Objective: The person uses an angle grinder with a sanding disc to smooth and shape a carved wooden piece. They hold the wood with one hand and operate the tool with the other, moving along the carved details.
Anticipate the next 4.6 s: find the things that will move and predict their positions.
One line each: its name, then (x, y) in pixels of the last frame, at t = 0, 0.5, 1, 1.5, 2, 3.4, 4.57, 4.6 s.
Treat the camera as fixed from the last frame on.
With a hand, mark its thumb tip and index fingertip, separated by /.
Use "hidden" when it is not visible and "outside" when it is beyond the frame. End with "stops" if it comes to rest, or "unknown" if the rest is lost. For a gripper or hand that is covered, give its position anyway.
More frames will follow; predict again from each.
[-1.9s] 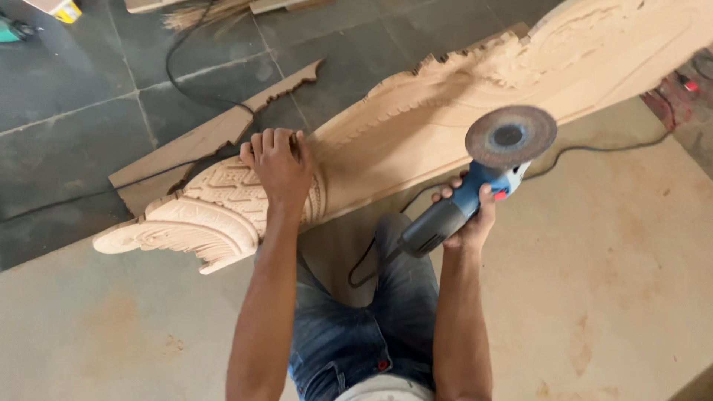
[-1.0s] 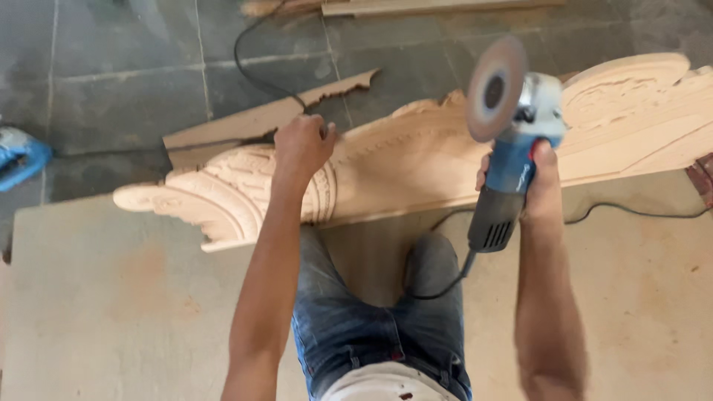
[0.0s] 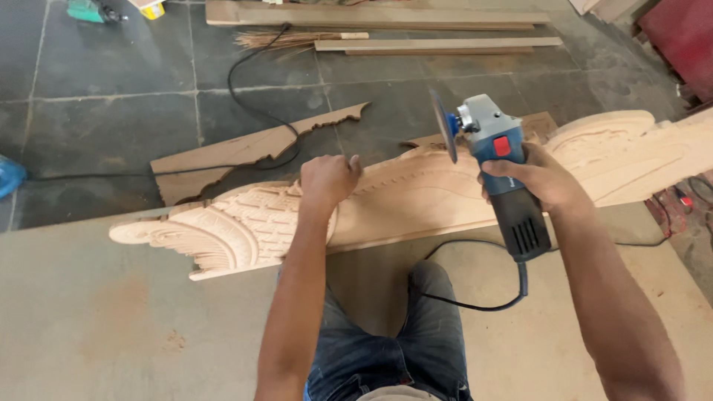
blue angle grinder with sanding disc: (501, 167) (496, 167) (493, 165) (492, 160) (497, 169) (518, 158) (463, 144) (467, 140)
right hand: (487, 169)/(486, 160) (478, 171)/(483, 159) (473, 171)/(481, 156) (474, 169)/(477, 153) (478, 174)/(484, 161) (499, 166)/(505, 148) (450, 163)/(458, 143) (454, 160)/(462, 138)

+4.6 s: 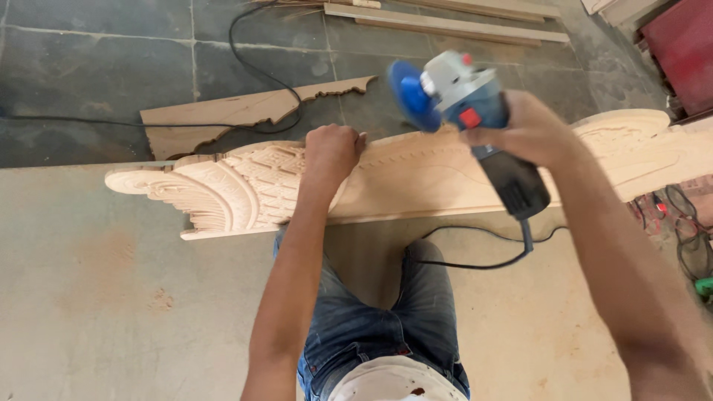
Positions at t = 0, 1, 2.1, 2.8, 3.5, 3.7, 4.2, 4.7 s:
blue angle grinder with sanding disc: (482, 123) (492, 91) (535, 75) (539, 152) (525, 99) (499, 95) (469, 101) (492, 89)
right hand: (469, 141)/(476, 120) (504, 130)/(505, 91) (542, 124)/(549, 76) (530, 150)/(531, 136) (518, 141)/(523, 94) (506, 133)/(506, 98) (479, 137)/(478, 101) (507, 128)/(506, 99)

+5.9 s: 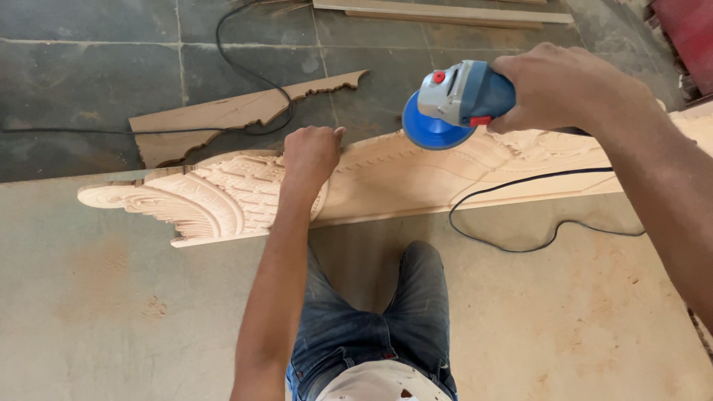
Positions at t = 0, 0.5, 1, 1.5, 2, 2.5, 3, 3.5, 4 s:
blue angle grinder with sanding disc: (497, 94) (522, 86) (540, 97) (526, 170) (532, 127) (455, 109) (459, 103) (474, 89) (485, 79)
long carved wooden panel: (405, 177) (408, 175) (410, 177) (418, 174) (417, 177) (404, 184) (394, 182) stops
left hand: (344, 130)/(329, 148) (340, 133)/(325, 150) (340, 135)/(324, 153) (341, 136)/(326, 154) (345, 138)/(332, 153) (329, 155)/(329, 105) (332, 154)/(329, 108) stops
right hand: (499, 133)/(503, 87) (510, 128)/(526, 80) (519, 131)/(540, 91) (543, 167)/(510, 160) (512, 149)/(520, 115) (454, 147)/(470, 102) (465, 139)/(472, 90) (493, 123)/(491, 71) (494, 119)/(487, 65)

